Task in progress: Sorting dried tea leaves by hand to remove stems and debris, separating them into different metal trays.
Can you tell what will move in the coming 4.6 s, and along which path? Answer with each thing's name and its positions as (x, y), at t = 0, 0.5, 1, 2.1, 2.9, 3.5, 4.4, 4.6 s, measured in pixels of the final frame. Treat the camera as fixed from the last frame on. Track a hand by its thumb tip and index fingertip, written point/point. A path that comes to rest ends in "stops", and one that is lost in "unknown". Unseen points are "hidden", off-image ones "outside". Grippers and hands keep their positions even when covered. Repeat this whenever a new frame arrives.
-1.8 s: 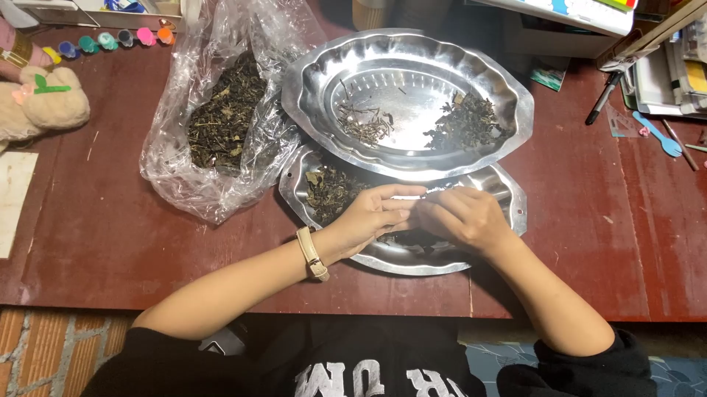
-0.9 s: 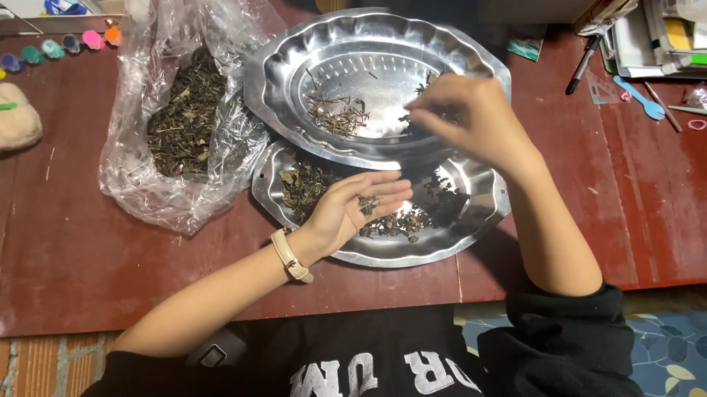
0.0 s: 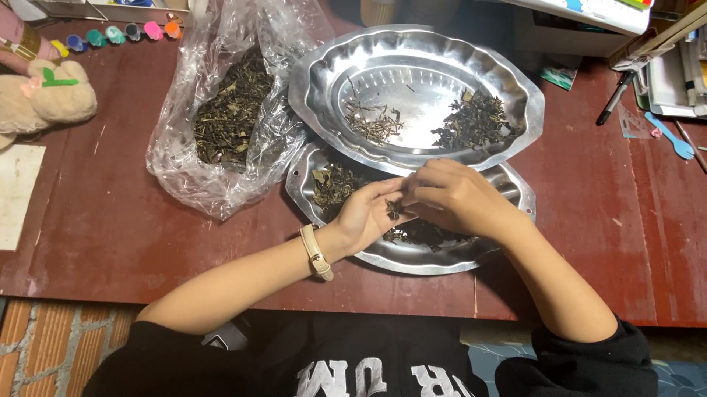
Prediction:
left hand: (390, 184)/(416, 178) (398, 187)/(417, 180) (407, 191)/(423, 185) (372, 169)/(408, 166) (374, 169)/(412, 168) (381, 171)/(416, 172) stops
right hand: (406, 204)/(414, 205) (405, 195)/(413, 198) (407, 192)/(418, 195) (394, 200)/(399, 198) (396, 203)/(409, 207) (393, 199)/(395, 199) (397, 187)/(395, 187) (440, 156)/(433, 150)

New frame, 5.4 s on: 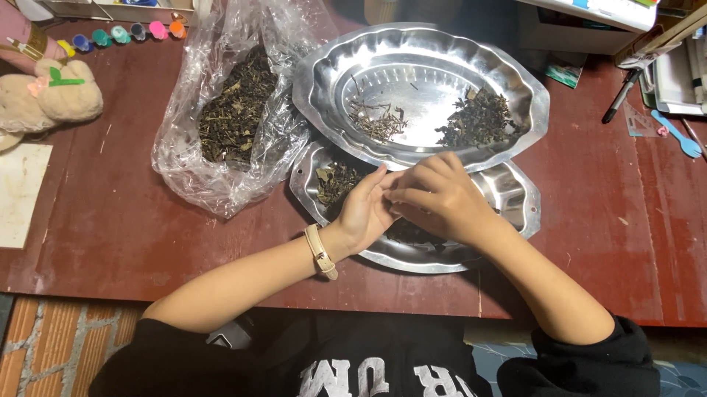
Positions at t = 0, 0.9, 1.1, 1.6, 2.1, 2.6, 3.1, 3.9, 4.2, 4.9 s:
left hand: (380, 169)/(414, 172) (394, 192)/(418, 163) (390, 204)/(415, 165) (392, 196)/(420, 170) (387, 188)/(421, 172) (399, 177)/(419, 178) (398, 173)/(416, 179) (385, 205)/(414, 165) (383, 190)/(413, 163) (373, 162)/(427, 169)
right hand: (394, 200)/(393, 199) (469, 126)/(463, 116) (415, 189)/(414, 184) (402, 194)/(402, 195) (408, 184)/(412, 185) (415, 180)/(409, 172) (420, 174)/(413, 171) (408, 195)/(403, 193) (407, 196)/(411, 199) (382, 207)/(389, 205)

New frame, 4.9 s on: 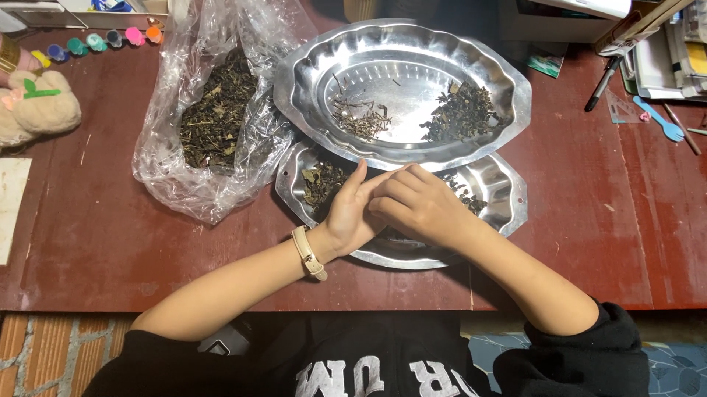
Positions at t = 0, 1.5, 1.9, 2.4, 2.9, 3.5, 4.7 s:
left hand: (359, 160)/(413, 165) (347, 160)/(399, 164) (348, 158)/(399, 162) (350, 158)/(400, 161) (371, 163)/(407, 157) (355, 162)/(401, 161) (352, 159)/(398, 154)
right hand: (369, 205)/(377, 203) (394, 202)/(388, 200) (386, 204)/(388, 206) (391, 208)/(393, 199) (470, 115)/(467, 106) (382, 202)/(382, 195) (389, 211)/(388, 210)

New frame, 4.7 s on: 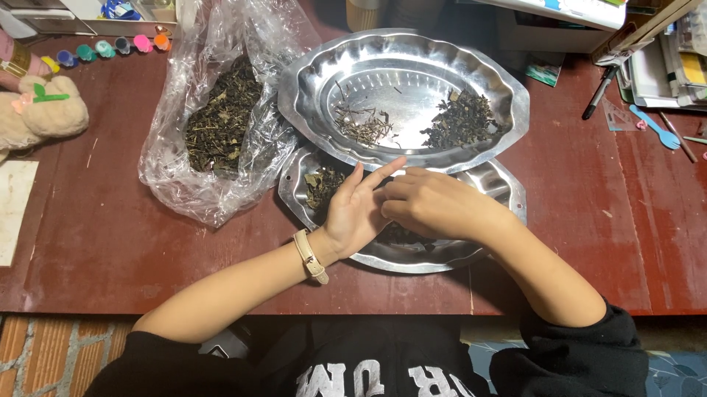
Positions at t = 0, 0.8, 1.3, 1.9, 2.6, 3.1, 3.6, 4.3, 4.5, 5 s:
left hand: (355, 165)/(400, 160) (360, 165)/(406, 160) (398, 229)/(401, 219) (355, 234)/(354, 199) (381, 213)/(387, 209) (376, 207)/(384, 203) (382, 220)/(382, 217) (375, 201)/(382, 200) (381, 212)/(384, 210) (378, 218)/(380, 217)
right hand: (391, 216)/(389, 215) (399, 207)/(391, 193) (483, 138)/(480, 104) (396, 243)/(387, 208) (403, 217)/(396, 214) (399, 213)/(397, 208) (449, 156)/(445, 153) (396, 220)/(394, 215) (398, 220)/(395, 216) (406, 212)/(407, 199)

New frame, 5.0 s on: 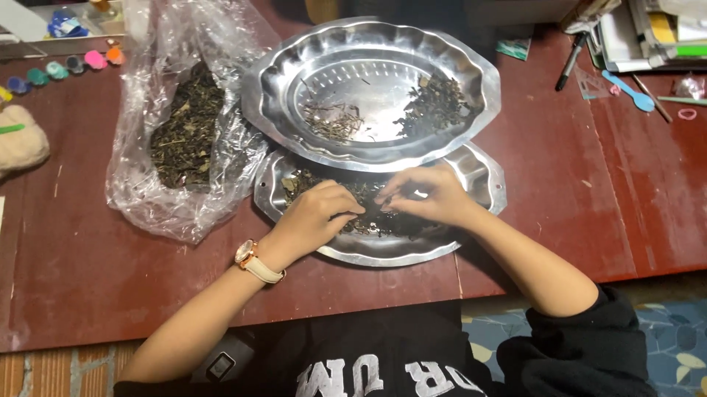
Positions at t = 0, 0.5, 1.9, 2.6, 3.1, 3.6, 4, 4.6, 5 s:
left hand: (356, 215)/(358, 214) (347, 220)/(349, 223) (358, 214)/(370, 197) (357, 215)/(361, 213) (354, 203)/(361, 195) (359, 208)/(365, 192) (366, 226)/(368, 199) (369, 221)/(374, 213) (365, 216)/(366, 213)
right hand: (382, 207)/(380, 194) (448, 124)/(440, 110) (398, 187)/(401, 185) (379, 222)/(379, 218) (379, 209)/(376, 202) (381, 218)/(369, 195) (371, 225)/(366, 215) (389, 196)/(389, 192) (381, 205)/(375, 204)

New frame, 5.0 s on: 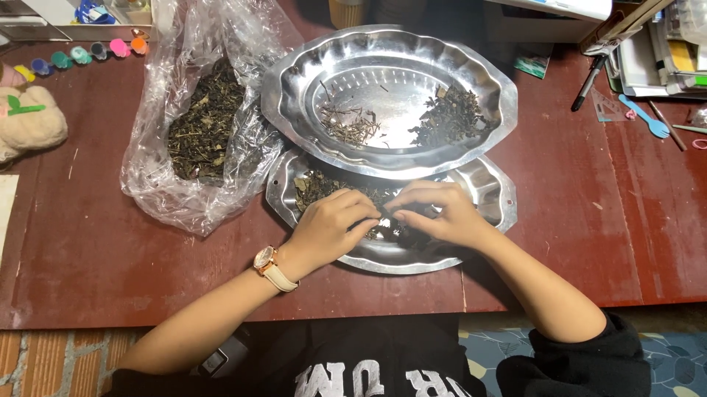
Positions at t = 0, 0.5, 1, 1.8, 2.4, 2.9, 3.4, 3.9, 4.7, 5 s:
left hand: (376, 221)/(377, 218) (366, 221)/(370, 221) (376, 230)/(371, 224) (375, 224)/(376, 223) (374, 226)/(378, 224) (379, 223)/(382, 219) (376, 223)/(384, 204) (376, 224)/(380, 202) (371, 232)/(375, 223) (370, 230)/(372, 229)
right hand: (393, 212)/(387, 211) (396, 216)/(393, 212) (465, 132)/(468, 122) (384, 238)/(382, 205) (392, 226)/(388, 224) (390, 218)/(386, 217) (389, 220)/(383, 217) (388, 224)/(385, 216) (385, 224)/(387, 214) (386, 226)/(388, 220)

